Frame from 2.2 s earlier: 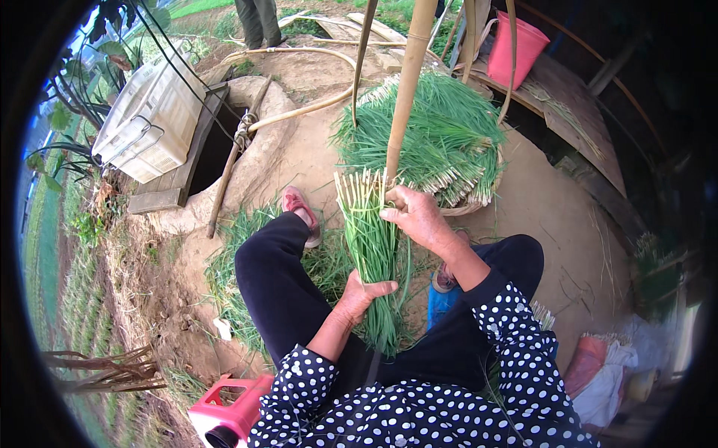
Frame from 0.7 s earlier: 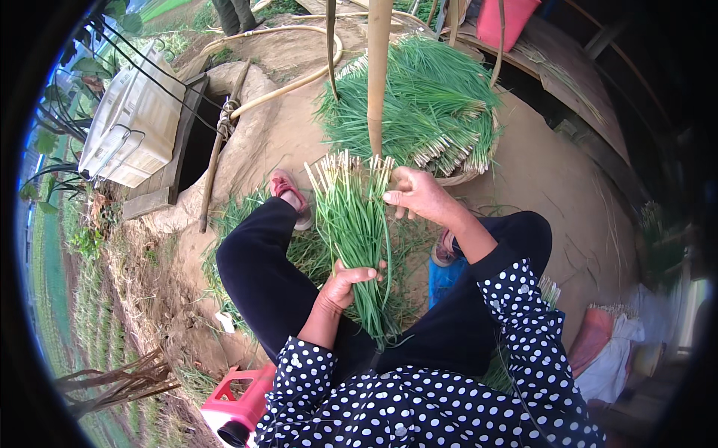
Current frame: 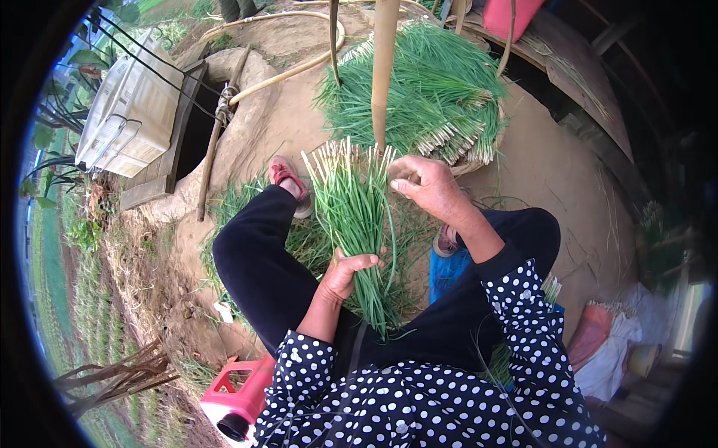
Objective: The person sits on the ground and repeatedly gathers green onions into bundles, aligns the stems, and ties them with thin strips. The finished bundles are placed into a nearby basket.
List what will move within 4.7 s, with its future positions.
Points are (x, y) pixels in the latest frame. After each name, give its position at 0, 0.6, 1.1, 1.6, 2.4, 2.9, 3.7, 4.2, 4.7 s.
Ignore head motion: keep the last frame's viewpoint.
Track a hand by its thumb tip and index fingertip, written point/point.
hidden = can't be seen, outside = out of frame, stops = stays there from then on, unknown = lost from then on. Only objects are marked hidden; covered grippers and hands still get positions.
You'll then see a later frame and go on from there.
right hand: (397, 189)/(392, 170) (389, 236)/(389, 236) (407, 171)/(406, 162) (406, 184)/(401, 178) (404, 176)/(403, 167) (511, 130)/(506, 122) (405, 183)/(403, 188) (548, 180)/(536, 177) (407, 197)/(407, 190)

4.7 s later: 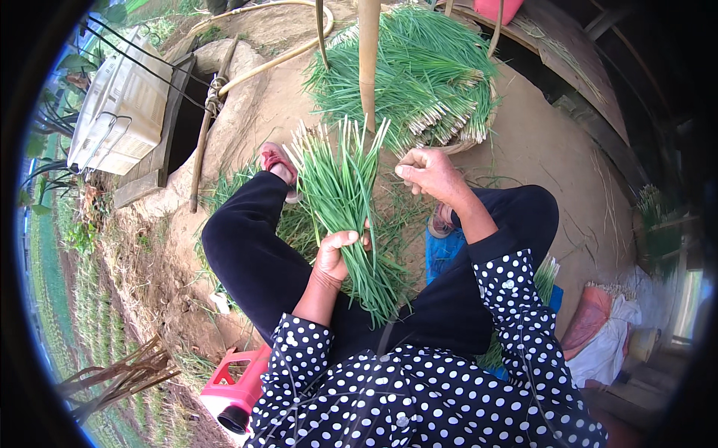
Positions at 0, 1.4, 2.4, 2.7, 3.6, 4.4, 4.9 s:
large bunch of green onions: (343, 204) (347, 206) (356, 205) (365, 213) (373, 214) (362, 208) (366, 212)
left hand: (354, 235)/(368, 221) (355, 235)/(368, 222) (371, 242)/(376, 219) (379, 251)/(386, 228) (381, 253)/(391, 228) (370, 246)/(378, 224) (381, 248)/(388, 227)
right hand: (399, 174)/(398, 168) (385, 180)/(386, 186) (414, 150)/(415, 138) (372, 140)/(375, 132) (391, 161)/(389, 151) (474, 144)/(476, 140) (379, 171)/(382, 170)

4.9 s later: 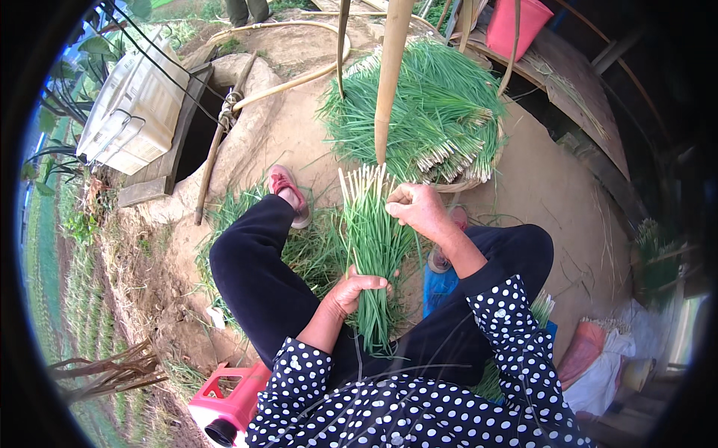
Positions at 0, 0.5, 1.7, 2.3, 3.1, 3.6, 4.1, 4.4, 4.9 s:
large bunch of green onions: (371, 246) (373, 245) (374, 247) (375, 244) (370, 244) (380, 249) (379, 248) (382, 248) (384, 256)
right hand: (388, 208)/(390, 207) (424, 176)/(421, 175) (398, 208)/(400, 205) (413, 198)/(418, 196) (430, 182)/(428, 176) (390, 202)/(390, 195) (486, 149)/(480, 149) (441, 179)/(446, 178) (394, 205)/(388, 201)

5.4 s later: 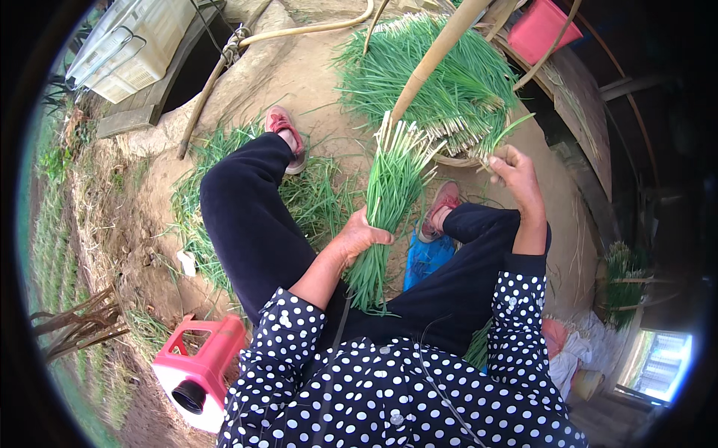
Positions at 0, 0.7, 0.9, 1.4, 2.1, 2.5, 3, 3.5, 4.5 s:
long green onion leaf: hidden hidden (402, 201) (445, 194) (377, 169) (331, 155) hidden hidden hidden
left hand: (392, 240)/(396, 214) (392, 239)/(387, 211) (392, 239)/(388, 212) (388, 238)/(384, 209) (388, 234)/(383, 203) (388, 236)/(381, 206) (384, 233)/(376, 203) (392, 242)/(390, 211) (397, 248)/(399, 219)
right hand: (491, 158)/(489, 158) (380, 207)/(387, 212) (423, 171)/(425, 179) (494, 152)/(494, 152) (388, 152)/(396, 143) (410, 146)/(408, 152) (465, 165)/(477, 140) (438, 108)/(444, 110) (443, 155)/(442, 156)

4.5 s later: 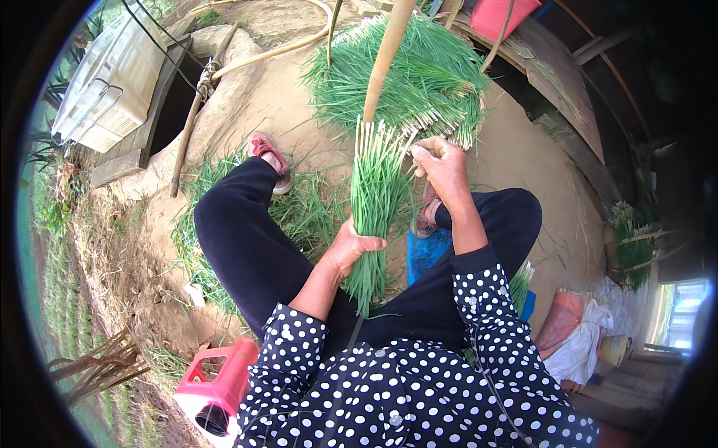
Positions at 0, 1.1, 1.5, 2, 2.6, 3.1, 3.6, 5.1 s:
large bunch of green onions: (374, 211) (365, 209) (370, 208) (369, 211) (370, 213) (354, 201) (340, 190) (365, 198)
left hand: (386, 246)/(384, 218) (381, 241)/(376, 213) (383, 244)/(382, 217) (383, 244)/(379, 217) (384, 244)/(381, 216) (372, 233)/(370, 208) (358, 222)/(354, 198) (388, 233)/(384, 210)
right hand: (414, 148)/(413, 149) (376, 165)/(378, 148) (408, 132)/(409, 129) (386, 175)/(387, 163) (399, 157)/(400, 151) (477, 146)/(478, 141) (361, 203)/(368, 201) (380, 208)/(371, 189)

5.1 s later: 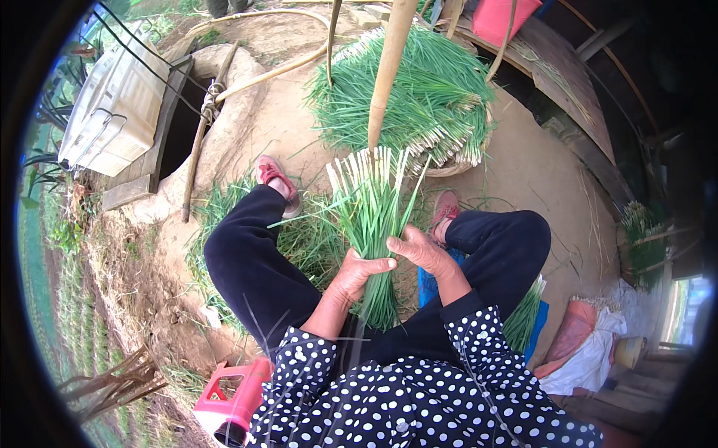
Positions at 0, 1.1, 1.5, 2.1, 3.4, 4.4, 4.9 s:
large bunch of green onions: (371, 230) (379, 234) (381, 237) (385, 238) (373, 235) (374, 240) (347, 232)
small bunch of green onions: hidden hidden hidden hidden hidden (433, 249) (489, 241)
left hand: (395, 264)/(391, 240) (394, 269)/(393, 250) (396, 271)/(393, 250) (398, 272)/(395, 251) (390, 271)/(388, 248) (367, 246)/(391, 240) (355, 234)/(364, 232)
right hand: (386, 242)/(378, 220) (452, 170)/(453, 165) (404, 198)/(405, 187) (409, 199)/(406, 188) (471, 168)/(474, 169) (450, 186)/(428, 195) (499, 172)/(499, 173)

